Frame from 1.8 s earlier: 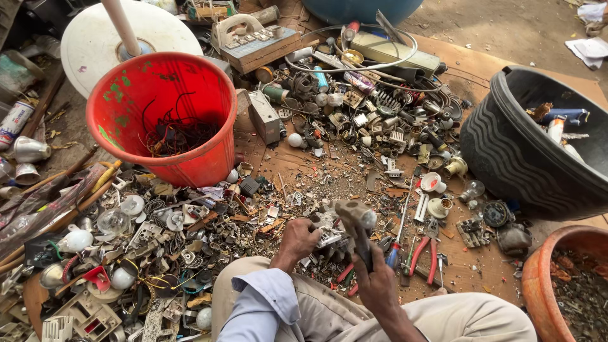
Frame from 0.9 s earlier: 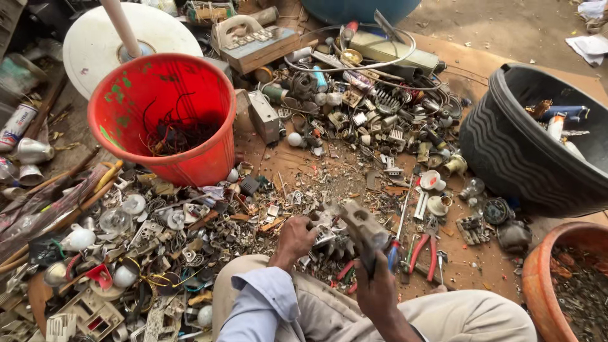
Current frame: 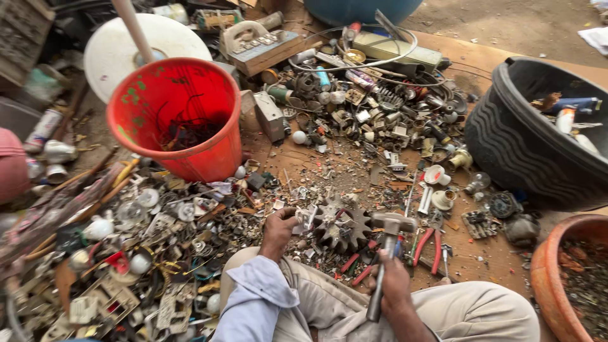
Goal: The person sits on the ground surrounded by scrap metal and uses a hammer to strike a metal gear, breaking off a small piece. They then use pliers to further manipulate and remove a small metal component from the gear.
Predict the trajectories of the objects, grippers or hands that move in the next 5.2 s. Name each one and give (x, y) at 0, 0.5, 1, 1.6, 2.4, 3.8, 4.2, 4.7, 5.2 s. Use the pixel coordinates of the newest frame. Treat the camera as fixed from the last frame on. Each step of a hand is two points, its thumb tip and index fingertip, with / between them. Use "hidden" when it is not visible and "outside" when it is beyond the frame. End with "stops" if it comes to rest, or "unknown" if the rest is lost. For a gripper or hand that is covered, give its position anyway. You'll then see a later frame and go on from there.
left hand: (299, 218)/(298, 210) (221, 208)/(232, 203) (291, 213)/(290, 217) (330, 224)/(328, 219) (331, 217)/(333, 215) (332, 228)/(334, 228) (280, 208)/(271, 195) (283, 196)/(276, 186) (307, 178)/(306, 181)

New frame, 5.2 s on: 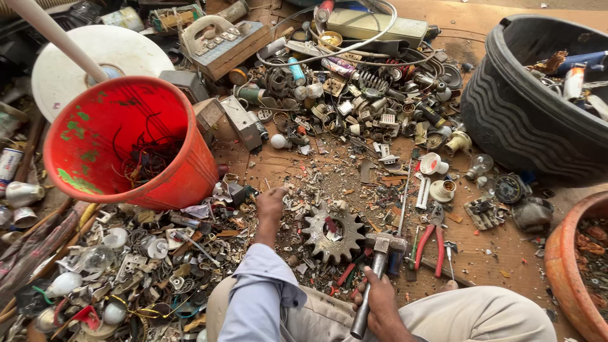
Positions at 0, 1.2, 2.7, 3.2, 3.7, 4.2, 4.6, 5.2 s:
steel hammer: (376, 269) (338, 238) (384, 260) (381, 259) (381, 259) (379, 259) (380, 256) (375, 261)
left hand: (286, 188)/(286, 190) (297, 234)/(299, 229) (279, 186)/(279, 188) (289, 192)/(287, 190) (286, 202)/(284, 206) (275, 178)/(271, 178) (278, 182)/(275, 175) (192, 241)/(187, 241)
right hand: (367, 268)/(369, 278) (337, 263)/(347, 241) (383, 258)/(377, 264) (379, 257)/(375, 264) (378, 258)/(374, 264) (375, 257)/(371, 264) (377, 256)/(372, 261) (371, 257)/(367, 264)

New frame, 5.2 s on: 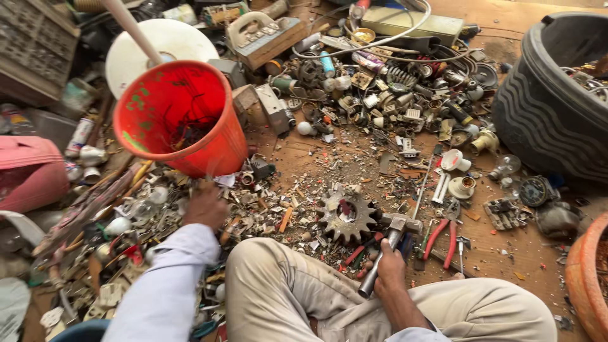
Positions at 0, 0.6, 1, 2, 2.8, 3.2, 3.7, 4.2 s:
steel hammer: (389, 245) (389, 245) (390, 245) (389, 245) (389, 243) (390, 242) (354, 206) (350, 211)
small metal electrical component: hidden hidden hidden hidden (326, 187) (344, 189) (328, 198) hidden
left hand: (222, 208)/(217, 207) (284, 211)/(284, 206) (261, 227)/(256, 222) (331, 207)/(328, 195) (327, 188)/(328, 181) (345, 192)/(341, 189) (326, 206)/(322, 203) (322, 205)/(319, 207)
right hand: (386, 240)/(382, 247) (385, 239)/(379, 244) (385, 240)/(380, 245) (384, 240)/(381, 248) (384, 237)/(381, 245) (385, 236)/(383, 244) (348, 228)/(361, 211) (344, 229)/(353, 218)

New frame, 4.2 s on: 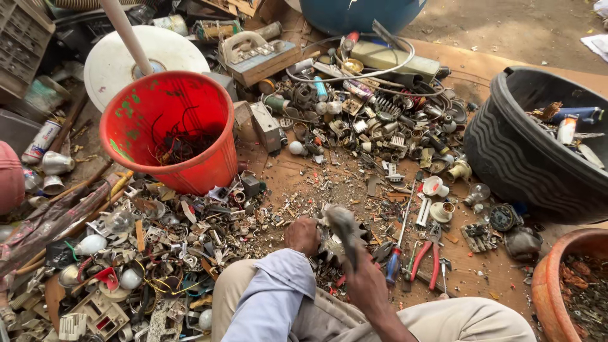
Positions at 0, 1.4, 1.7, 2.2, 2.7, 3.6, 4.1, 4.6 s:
steel hammer: (347, 237) (378, 256) (371, 262) (378, 256) stops
small metal electrical component: hidden (285, 221) (276, 230) (266, 213) (238, 203) (259, 204) stops
left hand: (315, 229)/(312, 231) (276, 217)/(282, 218) (272, 222)/(275, 220) (257, 198)/(261, 210) (227, 193)/(236, 203) (245, 193)/(253, 202) (250, 193)/(255, 202) (253, 193)/(255, 202)
right hand: (344, 256)/(351, 245) (374, 251)/(369, 259) (358, 272)/(371, 277) (317, 210)/(326, 201) (298, 217)/(294, 202) (274, 259)/(280, 249) (296, 271)/(304, 262) (294, 271)/(292, 258)

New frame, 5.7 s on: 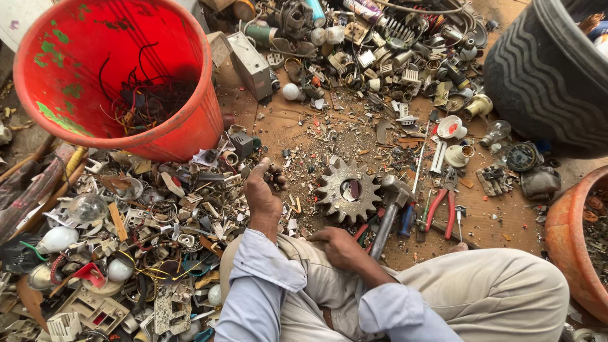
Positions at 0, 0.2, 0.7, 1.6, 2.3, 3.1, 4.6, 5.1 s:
small metal electrical component: (275, 176) (284, 175) (284, 176) (318, 194) (362, 229) (353, 215) stops
left hand: (265, 161)/(268, 166) (278, 164)/(285, 164) (279, 165)/(283, 167) (321, 194)/(326, 196) (354, 225)/(358, 226) (348, 215)/(347, 203) (343, 205)/(349, 199) (346, 204)/(351, 199)
right hand: (318, 242)/(310, 238) (329, 234)/(322, 229) (310, 233)/(298, 219) (359, 249)/(357, 241) (367, 231)/(364, 219) (362, 224)/(359, 215) (364, 228)/(355, 226) (365, 227)/(353, 224)

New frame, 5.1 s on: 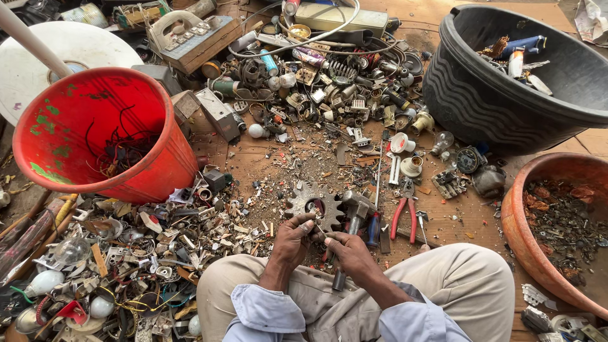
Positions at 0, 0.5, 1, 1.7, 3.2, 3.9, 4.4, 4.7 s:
right hand: (327, 239)/(317, 239) (329, 244)/(322, 243) (326, 241)/(324, 237) (329, 239)/(324, 242) (333, 235)/(336, 234) (323, 239)/(318, 249) (325, 246)/(324, 258) (329, 245)/(330, 244)

